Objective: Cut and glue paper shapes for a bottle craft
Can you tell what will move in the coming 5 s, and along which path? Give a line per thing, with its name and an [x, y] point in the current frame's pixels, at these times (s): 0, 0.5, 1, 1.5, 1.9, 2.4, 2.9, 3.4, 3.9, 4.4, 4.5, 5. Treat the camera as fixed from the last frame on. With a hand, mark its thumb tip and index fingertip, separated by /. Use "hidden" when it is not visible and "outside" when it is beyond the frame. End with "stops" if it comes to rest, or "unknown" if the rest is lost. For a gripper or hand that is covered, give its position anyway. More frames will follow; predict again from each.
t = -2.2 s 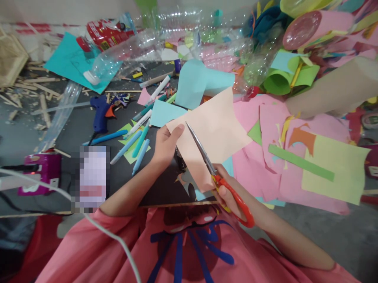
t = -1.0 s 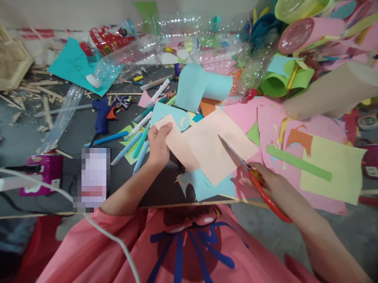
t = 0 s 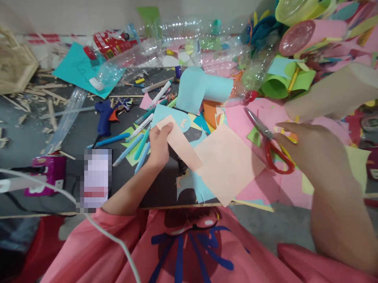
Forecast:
red and yellow scissors: [274, 153] [272, 136] stops
peach paper strip: [180, 145] [182, 145] [182, 146] [189, 151] [189, 147] [179, 144] [186, 133] [191, 121] [195, 118] [205, 123] [207, 124] [209, 130]
small rounded peach paper piece: hidden hidden [226, 127] [235, 110] [195, 123] [197, 119] stops
left hand: [173, 121]/[171, 129] [175, 123]/[173, 128] [177, 122]/[173, 132] [187, 128]/[183, 139] [190, 126]/[180, 137] [177, 117]/[172, 126] [178, 119]/[179, 124] [191, 137]/[190, 123] [196, 134]/[189, 121] [198, 140]/[194, 126] [197, 137]/[191, 126] [194, 135]/[192, 126]

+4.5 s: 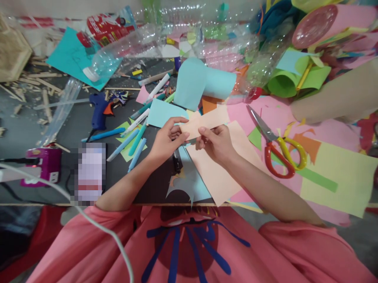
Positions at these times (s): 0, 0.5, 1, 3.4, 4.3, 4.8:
left hand: [193, 136]/[188, 123] [190, 134]/[189, 124] [187, 130]/[185, 123] stops

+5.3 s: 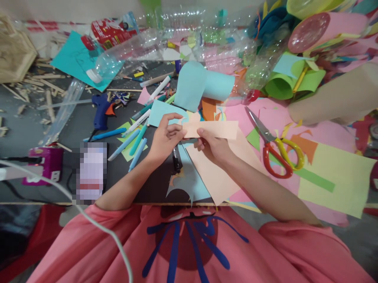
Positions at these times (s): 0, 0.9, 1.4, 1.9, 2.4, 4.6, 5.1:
red and yellow scissors: [270, 138] [270, 138] [270, 138] [270, 138] [270, 138] [275, 139] [262, 151]
peach paper strip: [210, 130] [210, 130] [210, 130] [210, 126] [211, 125] [187, 113] [190, 113]
left hand: [188, 131]/[181, 121] [184, 131]/[187, 128] [185, 132]/[188, 125] [186, 131]/[189, 121] [188, 135]/[192, 124] stops
right hand: [195, 128]/[198, 141] [196, 127]/[199, 143] [196, 128]/[199, 142] [199, 126]/[202, 136] [201, 128]/[206, 141] [271, 148]/[271, 135] [249, 158]/[253, 149]

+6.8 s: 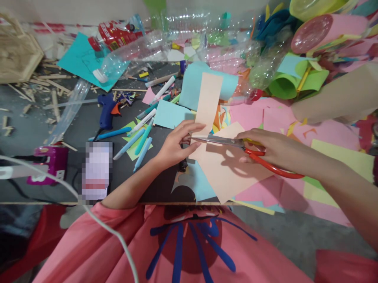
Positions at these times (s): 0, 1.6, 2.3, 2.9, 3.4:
red and yellow scissors: [242, 144] hidden [266, 139] stops
peach paper strip: [207, 109] [197, 105] [204, 105] [212, 111] [208, 115]
small peach paper offcut: hidden [191, 145] [195, 147] [193, 143] [186, 132]
left hand: [200, 143]/[204, 129] [195, 139]/[200, 121] [197, 142]/[204, 126] [193, 140]/[197, 133] [192, 133]/[191, 130]

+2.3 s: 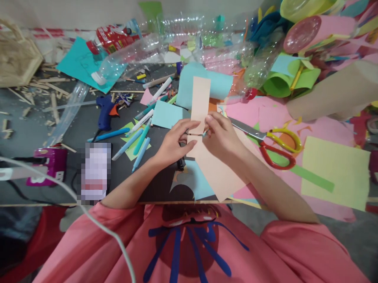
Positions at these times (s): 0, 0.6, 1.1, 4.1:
peach paper strip: [200, 105] [208, 110] [205, 114] [184, 114]
small peach paper offcut: [193, 146] [191, 142] [184, 132] hidden
red-capped bottle wrapped in blue paper: [220, 86] [220, 86] [220, 86] [259, 95]
left hand: [195, 141]/[201, 126] [191, 140]/[195, 133] [190, 132]/[189, 130] [178, 126]/[183, 111]
right hand: [205, 116]/[203, 125] [208, 114]/[211, 124] [204, 119]/[206, 128] [223, 118]/[218, 112]

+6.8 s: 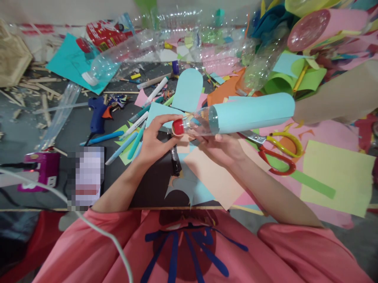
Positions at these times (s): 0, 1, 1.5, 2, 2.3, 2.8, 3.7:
red-capped bottle wrapped in blue paper: [237, 116] [236, 117] [236, 117] [235, 117] [233, 118] [224, 121] [228, 123]
left hand: [182, 136]/[178, 119] [181, 135]/[179, 121] [180, 135]/[178, 120] [182, 135]/[177, 119] [183, 136]/[176, 118] [183, 136]/[171, 113] [184, 139]/[177, 118]
right hand: [208, 139]/[200, 122] [208, 138]/[198, 121] [208, 138]/[197, 120] [208, 137]/[197, 120] [208, 138]/[196, 122] [191, 164]/[182, 163] [191, 136]/[192, 123]

